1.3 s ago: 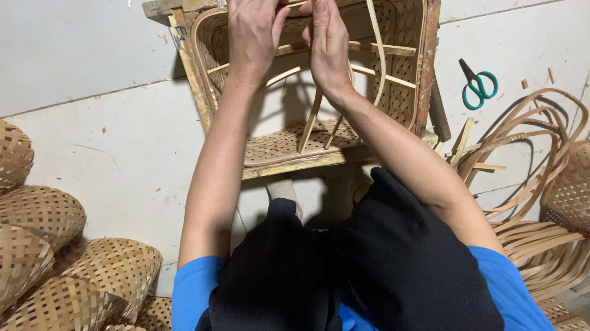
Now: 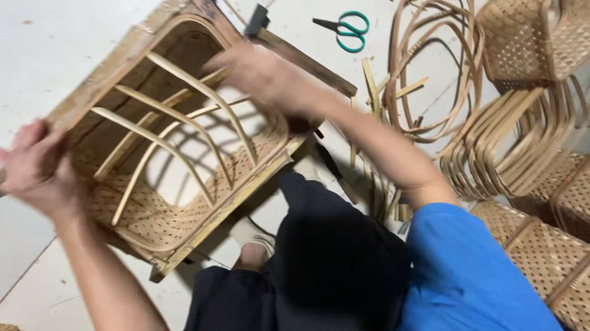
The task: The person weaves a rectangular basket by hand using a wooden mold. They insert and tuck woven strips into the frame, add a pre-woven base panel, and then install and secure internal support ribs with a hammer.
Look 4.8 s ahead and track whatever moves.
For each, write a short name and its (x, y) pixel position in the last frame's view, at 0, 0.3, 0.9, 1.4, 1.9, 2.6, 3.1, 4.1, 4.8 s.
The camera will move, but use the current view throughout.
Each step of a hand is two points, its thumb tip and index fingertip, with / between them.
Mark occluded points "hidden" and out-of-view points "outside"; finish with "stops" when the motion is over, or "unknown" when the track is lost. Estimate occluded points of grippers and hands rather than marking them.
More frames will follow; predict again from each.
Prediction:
wooden mold with woven basket: (175, 138) (182, 125) (166, 132) (140, 146) (156, 141) (164, 129) (161, 128) (157, 138) (164, 141)
hammer with wooden handle: (297, 57) (297, 57) (297, 57) (297, 57) (297, 57) (271, 7) outside (122, 87) (272, 52)
bamboo rib strip: hidden hidden (181, 175) (173, 168) (158, 190) (139, 161) stops
left hand: (69, 133)/(62, 124) (52, 133)/(47, 127) (50, 125)/(43, 129) (34, 135)/(27, 138) (42, 141)/(37, 141) (36, 189)/(13, 183) (42, 186)/(33, 173) (37, 144)/(56, 123) (63, 173)/(45, 141)
right hand: (235, 83)/(219, 71) (369, 61)/(376, 49) (88, 76)/(82, 81) (91, 129)/(99, 131) (67, 159)/(49, 131) (284, 28)/(283, 10) (60, 150)/outside (178, 92)/(130, 78) (294, 75)/(285, 47)

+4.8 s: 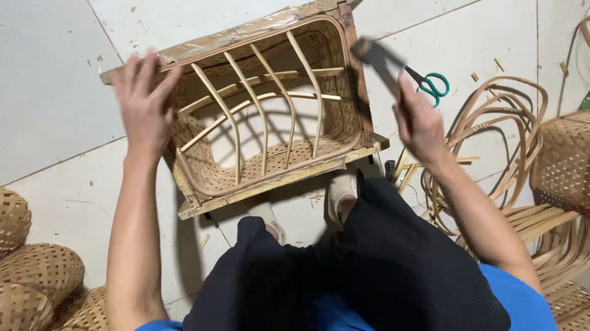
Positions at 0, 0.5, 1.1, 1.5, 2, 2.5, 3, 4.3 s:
wooden mold with woven basket: (258, 110) (253, 104) (258, 107) (261, 102) (261, 95) (263, 102) (264, 99) (4, 75)
hammer with wooden handle: (387, 75) (390, 130) (325, 185) (247, 187) (192, 142) (171, 82) (453, 82) (412, 184)
left hand: (176, 100)/(182, 70) (201, 173)/(175, 147) (195, 177)/(169, 155) (155, 178)/(173, 158) (147, 177)/(170, 158) (178, 169)/(169, 157) (378, 146)/(409, 133) (139, 178)/(131, 149)
right hand: (393, 101)/(403, 74) (399, 152)/(406, 132) (362, 194)/(329, 168) (295, 173)/(250, 178) (224, 140)/(192, 137) (215, 87)/(180, 64) (436, 104)/(459, 86) unknown

